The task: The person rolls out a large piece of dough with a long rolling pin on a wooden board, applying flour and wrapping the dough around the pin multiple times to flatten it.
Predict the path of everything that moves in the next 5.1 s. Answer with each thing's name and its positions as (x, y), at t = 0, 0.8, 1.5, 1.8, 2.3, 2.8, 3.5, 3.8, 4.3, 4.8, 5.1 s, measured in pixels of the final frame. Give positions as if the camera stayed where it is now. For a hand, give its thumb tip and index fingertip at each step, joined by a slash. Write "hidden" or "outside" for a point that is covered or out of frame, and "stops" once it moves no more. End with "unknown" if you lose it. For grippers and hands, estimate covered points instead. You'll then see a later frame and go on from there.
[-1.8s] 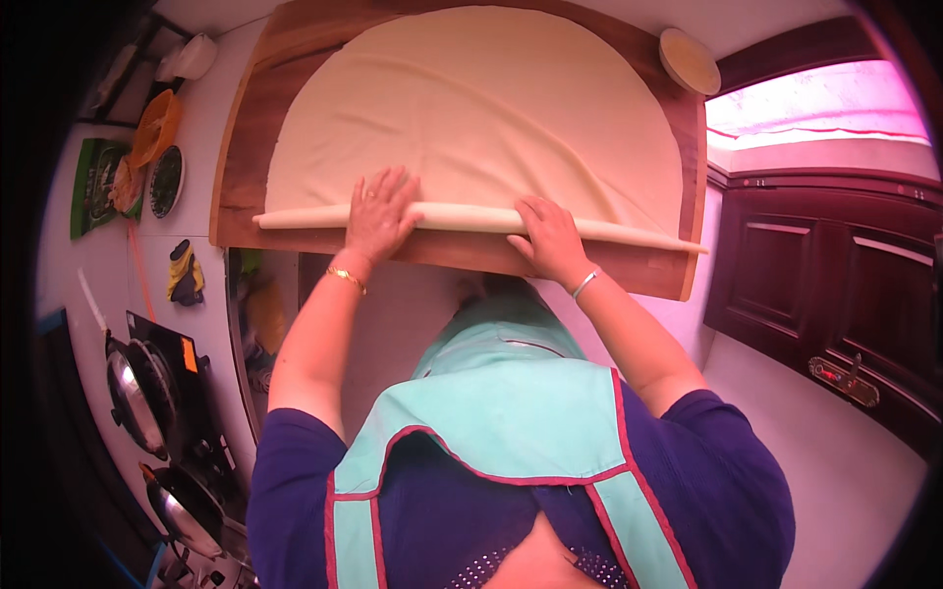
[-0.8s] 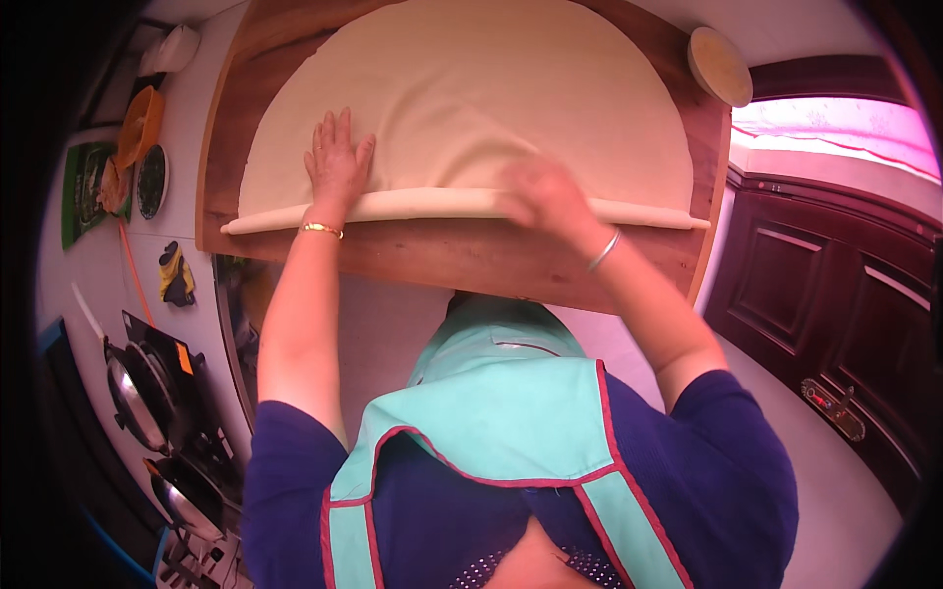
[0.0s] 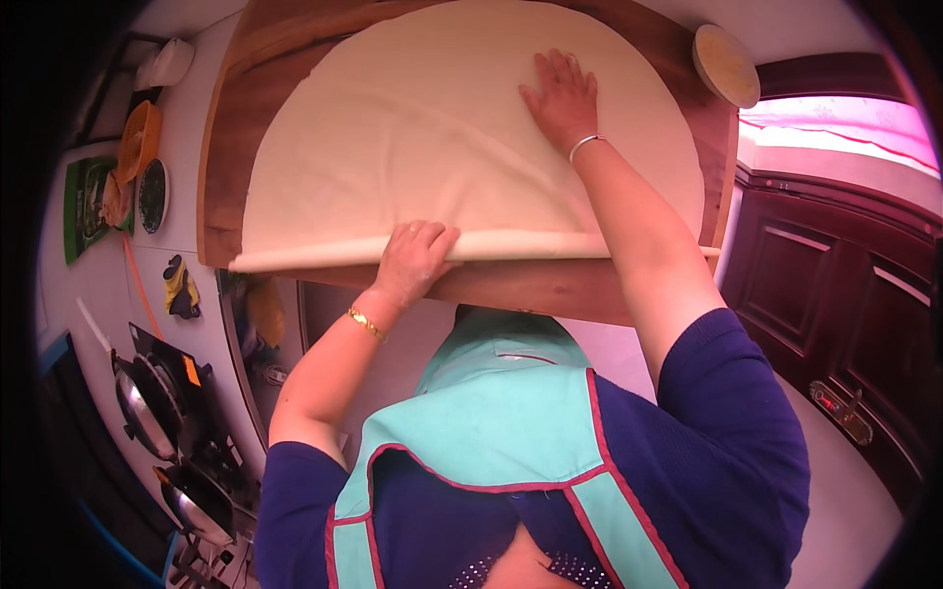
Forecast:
long wooden rolling pin: (476, 244) (459, 89) (448, 194) (454, 196) (463, 92) (448, 213) (483, 105) (495, 52) (480, 134) (439, 183) (466, 138)
large sheet of dough: (471, 133) (462, 53) (455, 112) (461, 114) (470, 61) (468, 175) (483, 105) (495, 52) (480, 134) (440, 181) (466, 138)
left hand: (451, 263)/(457, 229) (351, 83)/(344, 64) (365, 109)/(355, 77) (363, 111)/(353, 79) (377, 112)/(368, 85) (373, 208)/(372, 172) (424, 100)/(421, 87) (395, 29)/(392, 21) (369, 90)/(365, 89) (399, 153)/(397, 143) (426, 101)/(424, 91)
right hand: (524, 89)/(541, 58) (509, 75)/(521, 48) (501, 208)/(486, 176) (475, 207)/(493, 153) (482, 79)/(499, 60) (486, 232)/(500, 193) (535, 111)/(544, 107) (584, 62)/(590, 62) (581, 151)/(584, 157) (484, 178)/(495, 174) (501, 123)/(510, 126)

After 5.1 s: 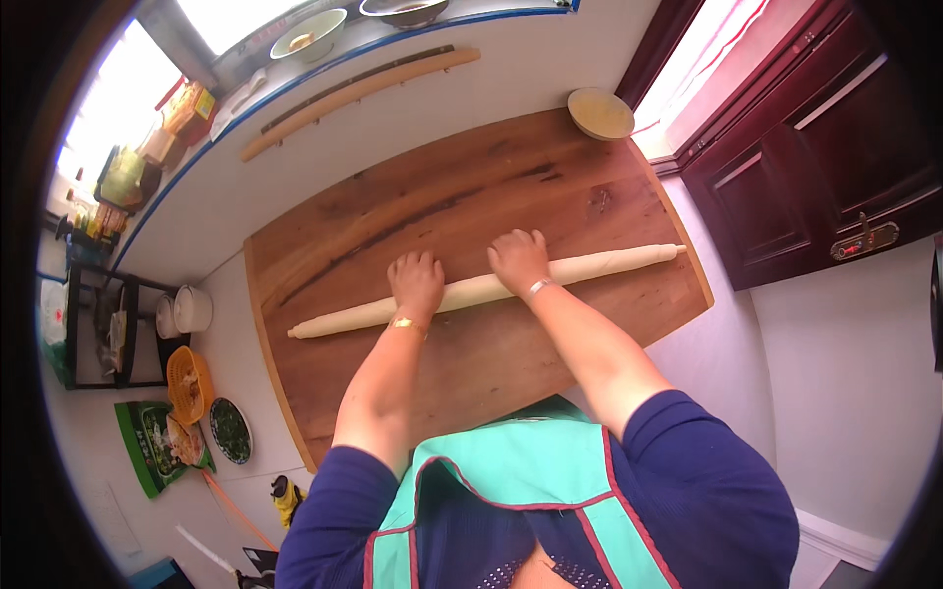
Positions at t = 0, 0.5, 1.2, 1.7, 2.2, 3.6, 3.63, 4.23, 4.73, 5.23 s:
long wooden rolling pin: (482, 289) (476, 251) (477, 253) (488, 320) (483, 279) (494, 329) (498, 331) (481, 296) (494, 286) (470, 178)
large sheet of dough: (482, 289) (476, 249) (477, 250) (488, 320) (483, 279) (494, 329) (498, 331) (481, 296) (494, 286) (472, 175)
left hand: (439, 277)/(433, 271) (406, 257)/(399, 249) (389, 257)/(385, 265) (472, 309)/(463, 298) (407, 279)/(402, 281) (426, 307)/(411, 292) (446, 315)/(430, 296) (351, 290)/(335, 276) (343, 293)/(337, 276) (405, 173)/(404, 165)
right hand: (498, 265)/(504, 264) (525, 229)/(528, 223) (545, 226)/(551, 232) (497, 300)/(506, 293) (540, 255)/(544, 254) (545, 283)/(557, 273) (521, 302)/(532, 282) (568, 235)/(581, 214) (600, 242)/(604, 226) (530, 166)/(536, 150)

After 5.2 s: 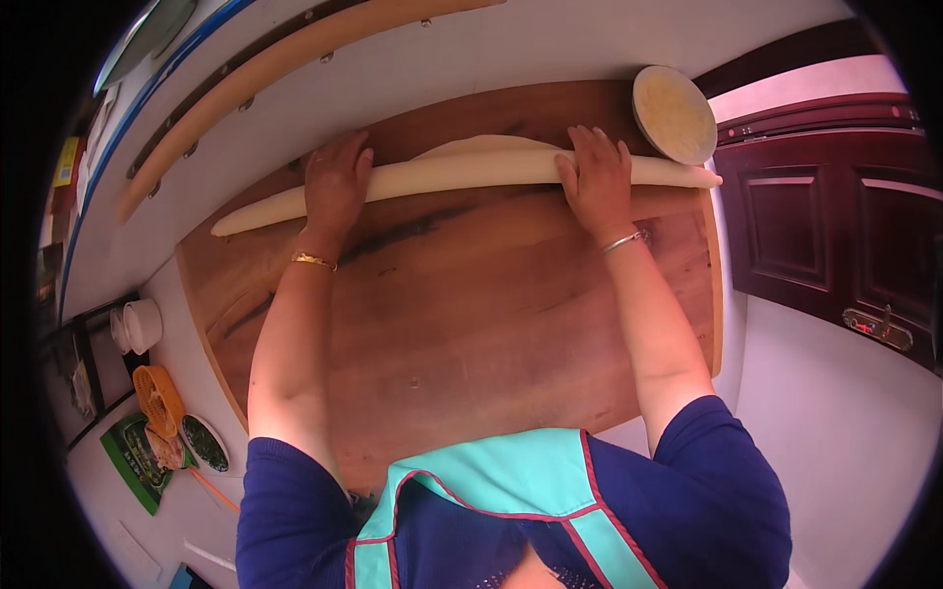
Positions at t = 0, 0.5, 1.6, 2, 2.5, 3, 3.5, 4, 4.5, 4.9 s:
long wooden rolling pin: (469, 169) (480, 293) (451, 407) (492, 201) (458, 273) (382, 409) (380, 451) (460, 437) (522, 412) (519, 429)
large sheet of dough: (471, 165) (487, 231) (455, 301) (483, 237) (464, 211) (435, 318) (418, 355) (467, 353) stops
left hand: (370, 154)/(369, 142) (390, 312)/(383, 284) (365, 383)/(372, 370) (360, 213)/(377, 181) (349, 258)/(363, 237) (407, 333)/(401, 302) (373, 450)/(357, 430) (435, 432)/(436, 423) (488, 400)/(492, 390) (539, 401)/(537, 383)
right hand: (561, 162)/(574, 137) (549, 298)/(549, 267) (536, 413)/(531, 393) (589, 234)/(585, 202) (543, 294)/(537, 271) (472, 434)/(458, 420) (450, 468)/(431, 460) (539, 409)/(522, 405) (579, 370)/(572, 362) (565, 372)/(548, 342)

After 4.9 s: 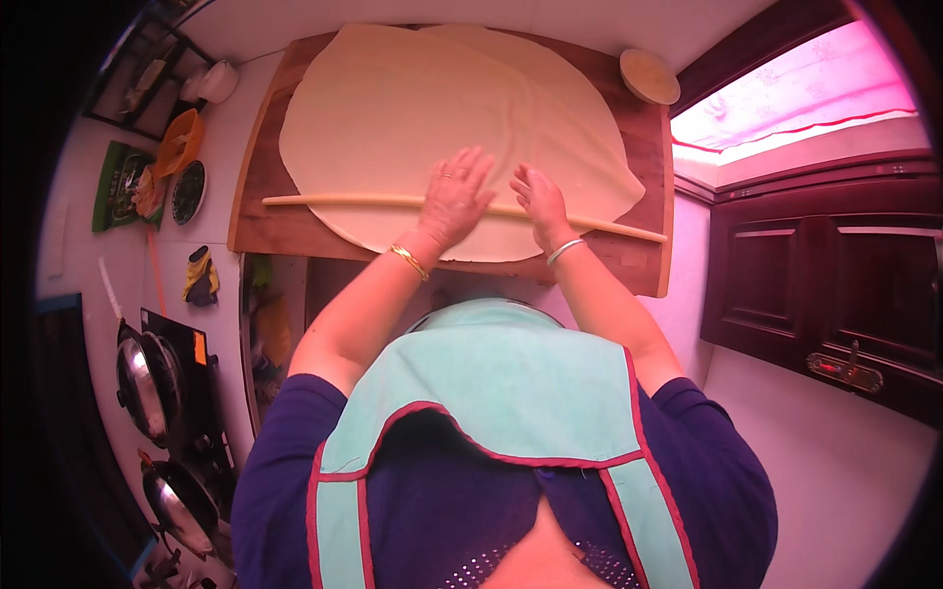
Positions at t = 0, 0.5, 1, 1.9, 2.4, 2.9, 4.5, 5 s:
left hand: (487, 192)/(492, 163) (489, 115)/(529, 129) (496, 129)/(507, 105) (369, 247)/(372, 244) (357, 258)/(361, 250) (357, 259)/(359, 250) unknown
right hand: (515, 174)/(510, 162) (511, 126)/(531, 119) (516, 114)/(492, 121) unknown

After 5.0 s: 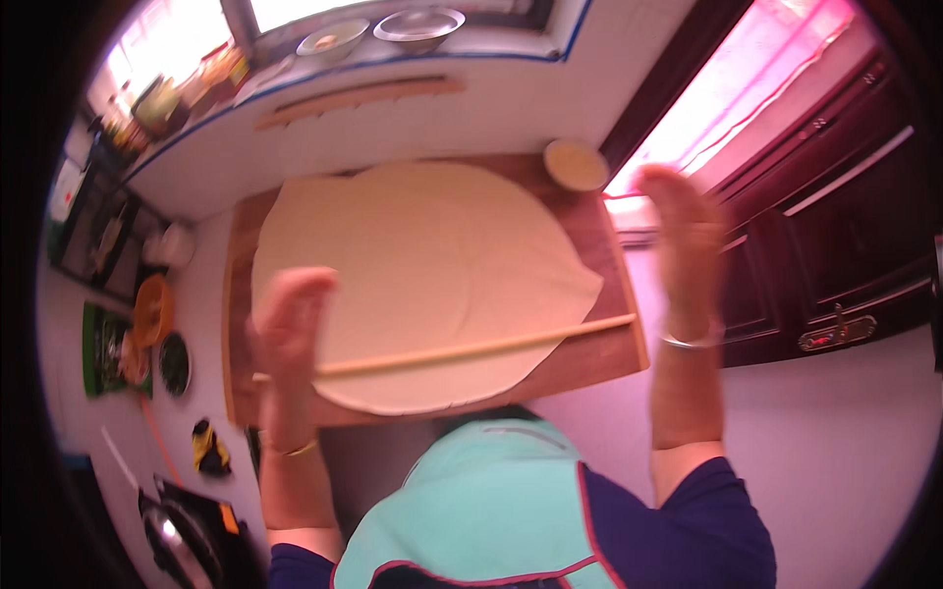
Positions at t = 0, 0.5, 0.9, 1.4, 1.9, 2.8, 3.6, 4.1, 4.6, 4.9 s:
long wooden rolling pin: (449, 352) (449, 352) (449, 352) (449, 352) (449, 352) (430, 354) (440, 351) (445, 372) (440, 350) (442, 371)
left hand: (323, 291)/(328, 280) (546, 191)/(543, 178) (543, 184)/(539, 186) (457, 293)/(455, 287) (379, 393)/(375, 381) (404, 414)/(402, 404) (381, 353)/(382, 350) (424, 389)/(424, 362) (429, 338)/(421, 307) (435, 374)/(424, 343)
right hand: (651, 187)/(641, 172) (577, 183)/(575, 177) (558, 178)/(554, 175) (557, 221)/(553, 222) (353, 199)/(345, 200) (485, 352)/(473, 343) (456, 334)/(453, 331) (452, 401)/(444, 363) (431, 354)/(430, 310) (439, 386)/(435, 347)

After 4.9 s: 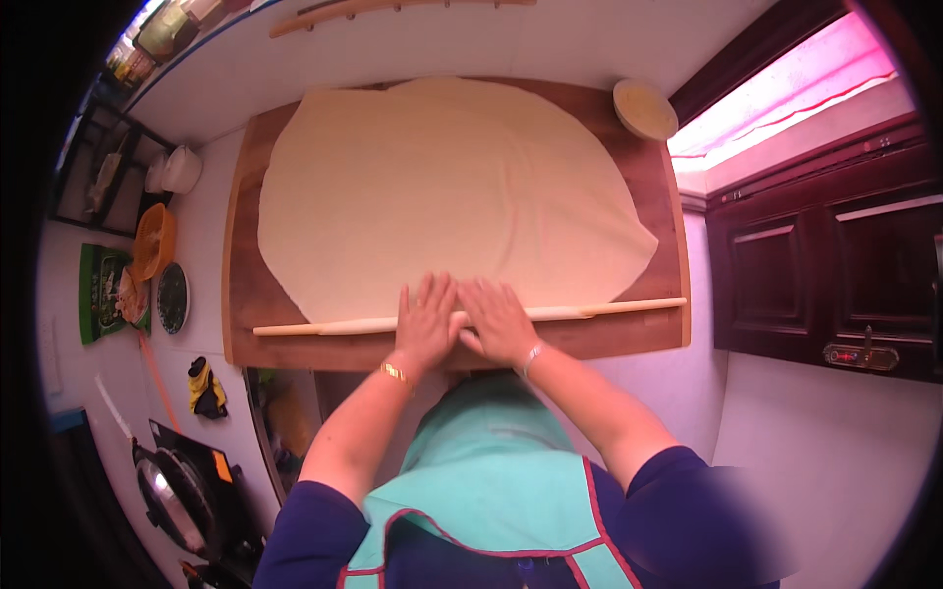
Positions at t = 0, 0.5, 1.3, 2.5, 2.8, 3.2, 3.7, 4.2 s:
long wooden rolling pin: (470, 318) (464, 298) (461, 288) (444, 291) (421, 307) (425, 314) (423, 334) (447, 330)
large sheet of dough: (449, 203) (447, 194) (449, 188) (435, 195) (432, 202) (415, 208) (426, 223) (442, 227)
left hand: (461, 320)/(452, 283) (456, 263)/(445, 233) (438, 249)/(430, 219) (393, 313)/(386, 288) (357, 327)/(346, 307) (330, 307)/(315, 284) (337, 330)/(323, 309) (390, 350)/(371, 323)
right hand: (464, 334)/(464, 289) (458, 279)/(458, 240) (467, 260)/(469, 227) (506, 300)/(500, 279) (473, 319)/(466, 291) (481, 324)/(472, 299) (481, 341)/(478, 309) (515, 335)/(513, 307)

